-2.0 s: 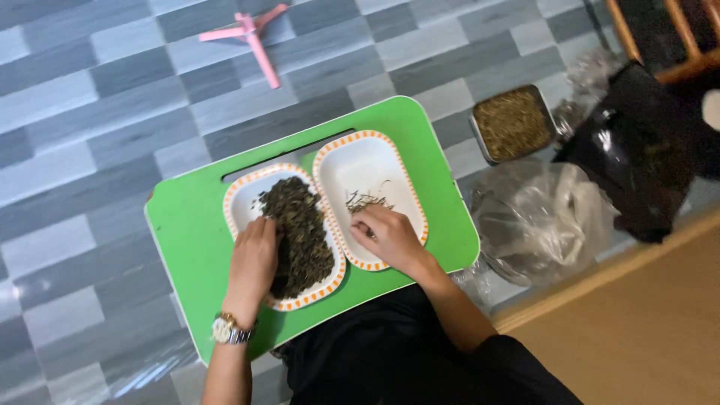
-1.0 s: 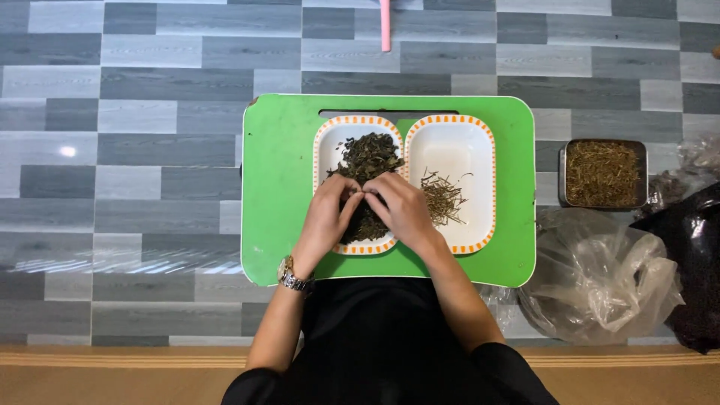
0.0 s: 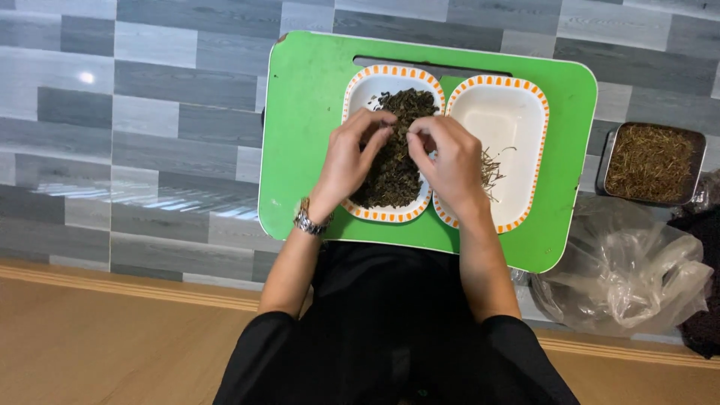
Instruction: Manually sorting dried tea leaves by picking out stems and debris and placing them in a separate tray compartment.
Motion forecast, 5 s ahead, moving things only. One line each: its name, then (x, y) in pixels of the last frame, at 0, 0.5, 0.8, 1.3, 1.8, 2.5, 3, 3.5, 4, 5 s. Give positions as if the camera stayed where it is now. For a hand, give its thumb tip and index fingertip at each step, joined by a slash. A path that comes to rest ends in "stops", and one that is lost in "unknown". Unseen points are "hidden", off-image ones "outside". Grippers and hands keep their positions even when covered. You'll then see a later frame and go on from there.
left hand: (390, 131)/(396, 117) (368, 118)/(370, 112) (370, 116)/(372, 114) (376, 111)/(377, 113) (365, 118)/(371, 119) (413, 176)/(405, 177) (381, 157)/(375, 147) (381, 155)/(378, 149) (388, 159)/(379, 158) (410, 173)/(407, 169)
right hand: (412, 130)/(412, 133) (428, 142)/(430, 147) (436, 152)/(439, 157) (436, 155)/(441, 158) (433, 159)/(438, 160) (408, 175)/(412, 172) (467, 173)/(469, 172) (466, 176)/(467, 176) (463, 172)/(465, 176) (416, 176)/(420, 171)

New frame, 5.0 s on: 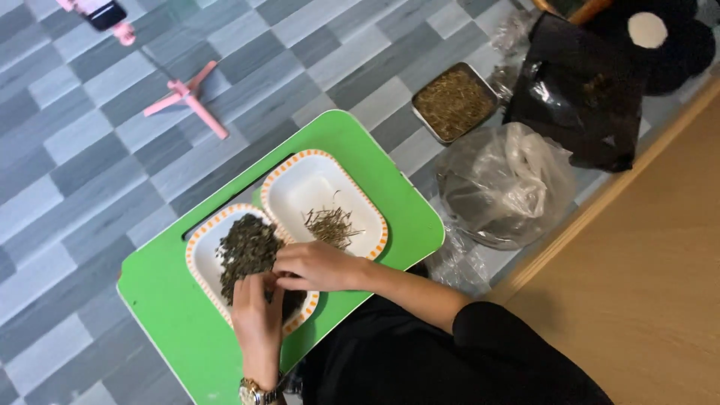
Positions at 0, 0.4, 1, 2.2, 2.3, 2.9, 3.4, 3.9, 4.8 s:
left hand: (279, 282)/(272, 284) (273, 286)/(260, 283) (267, 292)/(256, 283) (261, 309)/(231, 290) (261, 309)/(229, 292) (251, 302)/(243, 293) (245, 290)/(248, 292) (259, 293)/(253, 293) (241, 295)/(241, 292)
right hand: (278, 284)/(282, 276) (308, 245)/(308, 244) (299, 258)/(298, 255) (267, 291)/(258, 283) (265, 287)/(258, 282) (268, 285)/(261, 282) (274, 285)/(269, 280) (269, 289)/(264, 283) (262, 283)/(260, 280)

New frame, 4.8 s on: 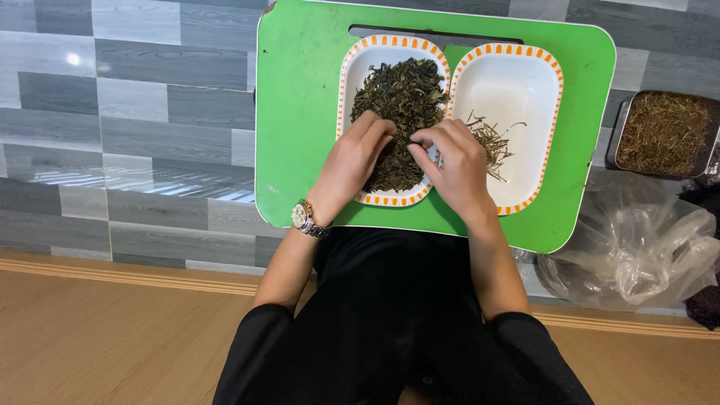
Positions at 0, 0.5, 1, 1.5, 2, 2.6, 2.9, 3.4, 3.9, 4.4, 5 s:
thin tea stem: hidden hidden hidden hidden hidden (411, 158) (423, 159) (457, 171) (493, 168) hidden hidden
left hand: (392, 137)/(394, 135) (396, 136)/(398, 139) (382, 144)/(399, 139) (384, 145)/(390, 144) (398, 148)/(402, 154) (410, 160)/(408, 157) (419, 163)/(418, 161) (454, 171)/(452, 172) (477, 183)/(480, 180) (390, 133)/(384, 123) (376, 118)/(373, 111)
right hand: (413, 143)/(414, 139) (422, 138)/(423, 134) (436, 155)/(439, 150) (425, 158)/(427, 155) (408, 160)/(410, 152) (415, 158)/(415, 157) (427, 159)/(430, 158) (462, 170)/(466, 171) (499, 160)/(503, 163) (483, 163)/(489, 164) (474, 164)/(484, 164)

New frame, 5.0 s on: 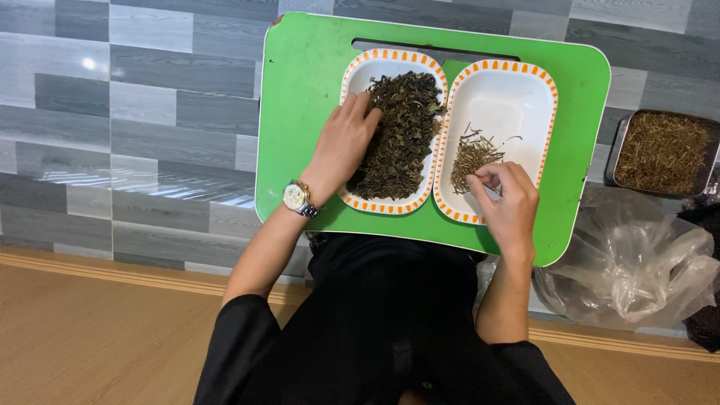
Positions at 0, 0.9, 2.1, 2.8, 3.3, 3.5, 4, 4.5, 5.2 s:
thin tea stem: hidden hidden hidden (403, 136) (442, 172) (461, 172) (471, 184) hidden hidden
left hand: (376, 128)/(374, 122) (375, 116)/(377, 121) (377, 111)/(379, 112) (400, 140)/(400, 137) (441, 179)/(438, 177) (463, 177)/(455, 176) (472, 187)/(458, 187) (382, 148)/(376, 148) (367, 123)/(362, 119)
right hand: (471, 175)/(480, 175) (468, 175)/(476, 176) (466, 176)/(473, 177) (407, 135)/(409, 133) (447, 176)/(447, 176) (466, 172)/(464, 175) (476, 182)/(474, 188) (482, 170)/(480, 180) (470, 170)/(476, 179)

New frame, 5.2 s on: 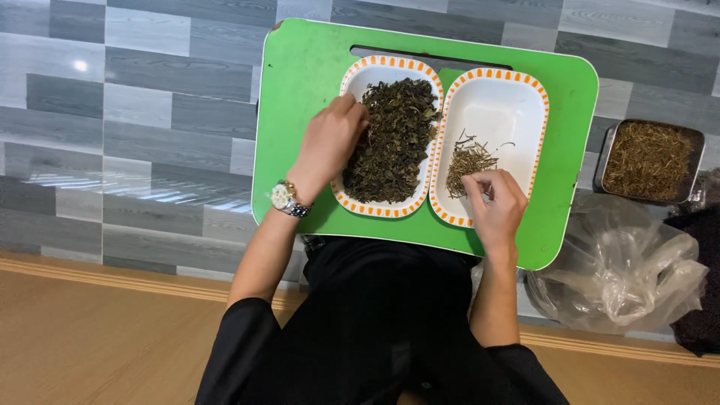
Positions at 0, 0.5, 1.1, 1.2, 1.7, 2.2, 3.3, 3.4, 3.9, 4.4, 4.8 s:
left hand: (364, 127)/(360, 123) (361, 120)/(352, 119) (349, 155)/(344, 121) (354, 141)/(346, 118) (359, 132)/(355, 116) (361, 126)/(357, 120) (368, 129)/(359, 120) (369, 127)/(359, 119) (368, 107)/(364, 106) (366, 123)/(364, 116) (370, 124)/(374, 122)

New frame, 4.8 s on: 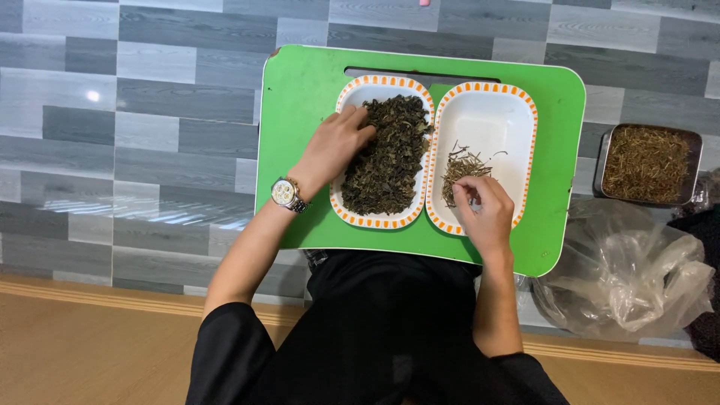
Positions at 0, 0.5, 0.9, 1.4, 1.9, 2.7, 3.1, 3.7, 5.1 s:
thin tea stem: hidden hidden hidden (385, 178) (385, 179) (386, 182) (417, 181) hidden hidden
left hand: (365, 141)/(368, 139) (366, 137)/(364, 138) (369, 149)/(365, 153) (385, 188)/(383, 181) (386, 186)/(381, 182) (383, 188)/(384, 181) (373, 176)/(375, 175) (377, 174)/(375, 177) (364, 182)/(359, 171)
right hand: (457, 185)/(458, 185) (456, 186)/(457, 187) (455, 187)/(456, 188) (387, 182)/(387, 178) (390, 180)/(389, 181) (390, 183)/(388, 185) (422, 183)/(422, 186) (455, 186)/(453, 189) (453, 188)/(454, 188)

